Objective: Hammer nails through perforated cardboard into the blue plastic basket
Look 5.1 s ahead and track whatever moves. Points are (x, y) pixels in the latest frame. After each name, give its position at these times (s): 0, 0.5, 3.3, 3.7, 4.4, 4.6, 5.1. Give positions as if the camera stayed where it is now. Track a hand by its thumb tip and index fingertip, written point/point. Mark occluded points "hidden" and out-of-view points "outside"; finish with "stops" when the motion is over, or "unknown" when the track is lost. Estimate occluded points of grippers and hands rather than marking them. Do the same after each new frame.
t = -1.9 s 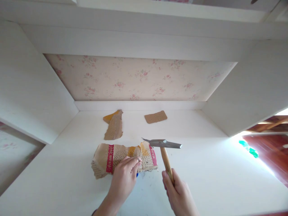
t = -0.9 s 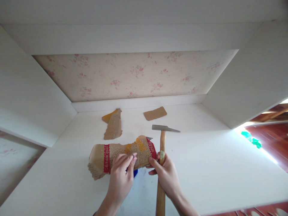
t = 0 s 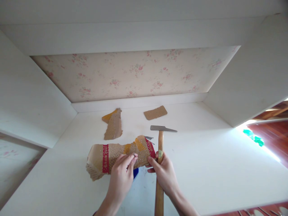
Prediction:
wooden-handled hammer: (161, 161) (160, 157) hidden (168, 154) (170, 152) (170, 156) (166, 161)
perforated cardboard with red stripes: (122, 157) (121, 156) (120, 157) (120, 156) (118, 157) (120, 166) (121, 168)
small metal nail: (135, 156) (137, 156) (137, 157) (135, 157) (127, 156) (131, 161) (136, 157)
left hand: (135, 158)/(138, 158) (135, 158)/(139, 157) (130, 162)/(138, 159) (134, 160)/(138, 160) (127, 160)/(129, 160) (131, 163)/(133, 163) (136, 158)/(139, 161)

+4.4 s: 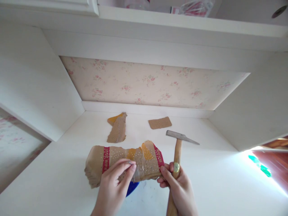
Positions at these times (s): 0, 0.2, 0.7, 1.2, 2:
wooden-handled hammer: (176, 167) (176, 172) (170, 175) stops
perforated cardboard with red stripes: (125, 163) (125, 172) (124, 174) stops
small metal nail: (134, 163) (136, 169) (140, 166) (137, 162) (137, 164)
left hand: (133, 168)/(135, 168) (136, 172)/(138, 172) (140, 167)/(142, 171) (139, 164)/(139, 169) (138, 165)/(139, 170)
right hand: (162, 166)/(168, 171) (162, 172)/(169, 177) (158, 169)/(164, 174) (157, 167)/(163, 172) (157, 166)/(162, 171)

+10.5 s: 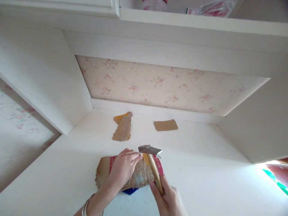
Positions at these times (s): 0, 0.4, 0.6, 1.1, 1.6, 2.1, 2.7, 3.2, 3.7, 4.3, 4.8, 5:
left hand: (141, 156)/(144, 161) (141, 156)/(142, 163) (141, 157)/(142, 163) (140, 157)/(140, 163) (141, 158)/(141, 162) (141, 158)/(142, 161) (142, 161)/(142, 156) (142, 163)/(141, 155) (143, 162)/(142, 156) (143, 163)/(141, 161) (143, 163)/(141, 157) (141, 163)/(140, 155)
right hand: (151, 182)/(156, 193) (151, 185)/(156, 194) (151, 185)/(156, 195) (151, 185)/(157, 195) (151, 187)/(156, 195) (153, 186)/(159, 195) (155, 188)/(160, 196) (154, 188)/(157, 194) (155, 183)/(159, 192) (154, 188)/(157, 192) unknown

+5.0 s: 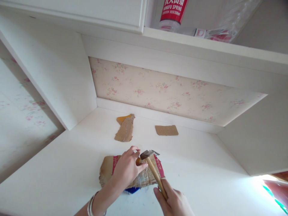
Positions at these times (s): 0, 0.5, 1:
wooden-handled hammer: (154, 172) (156, 171) (163, 170)
left hand: (144, 164)/(143, 156) (143, 164)/(142, 153) (144, 158)/(143, 153)
right hand: (156, 188)/(158, 192) (157, 186)/(160, 191) (162, 187)/(166, 197)

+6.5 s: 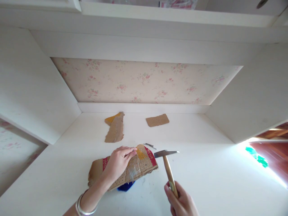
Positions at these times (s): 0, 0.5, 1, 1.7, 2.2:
wooden-handled hammer: (169, 172) (170, 171) (162, 169) (165, 169) (161, 177)
perforated cardboard with red stripes: (124, 167) (122, 169) (122, 169) (117, 167) (119, 169)
small metal nail: (136, 149) (132, 151) (116, 158) (111, 167) (117, 162)
left hand: (136, 152)/(139, 151) (131, 151)/(133, 151) (117, 160)/(118, 159) (109, 171)/(111, 168) (115, 166)/(117, 163)
right hand: (165, 183)/(167, 194) (166, 177)/(166, 192) (153, 160)/(158, 169) (155, 163)/(158, 170) (152, 170)/(154, 180)

